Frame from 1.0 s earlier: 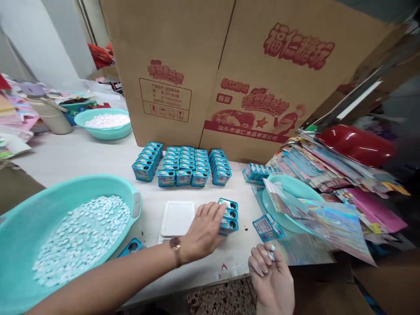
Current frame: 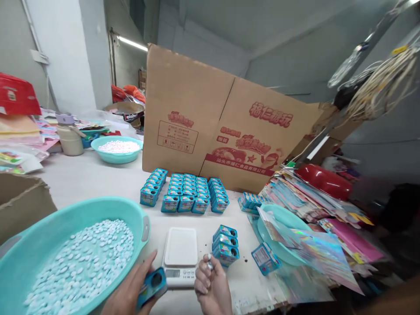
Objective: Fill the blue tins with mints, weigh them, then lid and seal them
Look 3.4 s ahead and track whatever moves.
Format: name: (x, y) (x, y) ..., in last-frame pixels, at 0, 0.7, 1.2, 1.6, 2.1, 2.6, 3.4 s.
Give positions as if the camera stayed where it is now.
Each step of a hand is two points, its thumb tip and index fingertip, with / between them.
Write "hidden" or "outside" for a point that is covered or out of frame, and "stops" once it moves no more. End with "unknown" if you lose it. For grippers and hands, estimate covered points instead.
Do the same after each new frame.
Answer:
blue mint tin: hidden (187, 237) (187, 237) (187, 237) (190, 236) (197, 238) (185, 232)
handful of mints: (209, 264) (232, 261) (218, 251) (212, 242) (218, 248) (267, 283) (216, 242)
right hand: (212, 255)/(208, 258) (231, 254)/(232, 258) (219, 248)/(219, 249) (216, 236)/(216, 234) (221, 242)/(222, 240) (267, 277)/(267, 272) (217, 236)/(212, 237)

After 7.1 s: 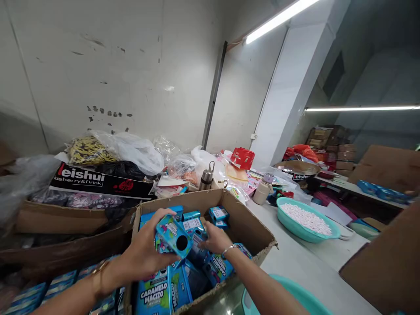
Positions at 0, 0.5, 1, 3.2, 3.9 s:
blue mint tin: (174, 236) outside hidden (251, 310) outside
left hand: (176, 254)/(174, 217) outside/(232, 295) unknown
right hand: (203, 242)/(203, 221) outside unknown

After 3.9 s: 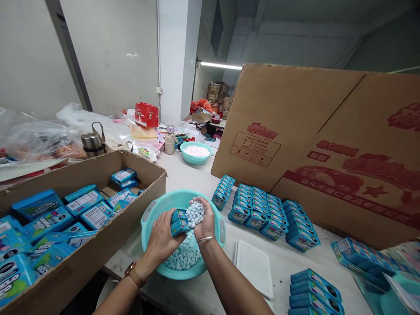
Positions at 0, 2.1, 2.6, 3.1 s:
blue mint tin: (178, 216) (159, 217) (156, 215) (148, 211)
blue mint tin: (180, 227) (161, 230) (160, 226) (152, 222)
left hand: (183, 233)/(177, 210) (168, 232)/(154, 216) (167, 227)/(148, 215) (160, 223)/(146, 214)
right hand: (202, 200)/(200, 199) (180, 233)/(186, 228) unknown

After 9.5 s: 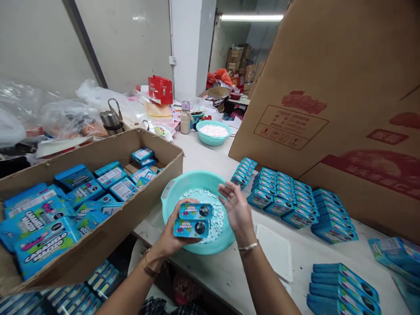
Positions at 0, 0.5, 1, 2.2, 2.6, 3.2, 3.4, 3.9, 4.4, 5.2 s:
blue mint tin: (196, 211) (219, 229) (283, 231) (281, 241) (281, 241) (281, 241) (281, 241) (281, 241) (285, 239) (289, 240)
blue mint tin: (191, 228) (212, 250) (280, 241) (223, 260) stops
handful of mints: hidden hidden hidden hidden hidden hidden (185, 225) (219, 205) (332, 241) (325, 239)
left hand: (202, 239)/(194, 203) (226, 268)/(217, 216) (294, 260)/(286, 227) unknown
right hand: (236, 186)/(226, 184) (275, 231)/(268, 229) (324, 305)/(312, 299) (194, 236)/(193, 230) (183, 212)/(185, 205) (174, 230)/(179, 225) (180, 217)/(182, 217) (221, 192)/(220, 197) (359, 230)/(338, 233) (349, 228)/(332, 232)

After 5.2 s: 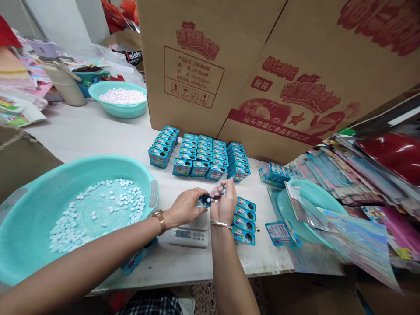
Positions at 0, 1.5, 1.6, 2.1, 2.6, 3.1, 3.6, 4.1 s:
handful of mints: (219, 192) (237, 201) (231, 197) (228, 190) (255, 211) (258, 221) (248, 217) (229, 192)
left hand: (206, 208)/(211, 196) (196, 200)/(198, 201) (196, 199)/(197, 201) (198, 199)/(197, 204) (186, 180)/(188, 179) (148, 208)/(150, 202) (207, 206)/(210, 197) (202, 193)/(205, 187)
right hand: (232, 177)/(224, 184) (247, 189)/(238, 197) (242, 183)/(232, 190) (238, 178)/(228, 187) (263, 200)/(257, 208) (266, 211)/(260, 219) (257, 207)/(249, 214) (243, 179)/(230, 187)

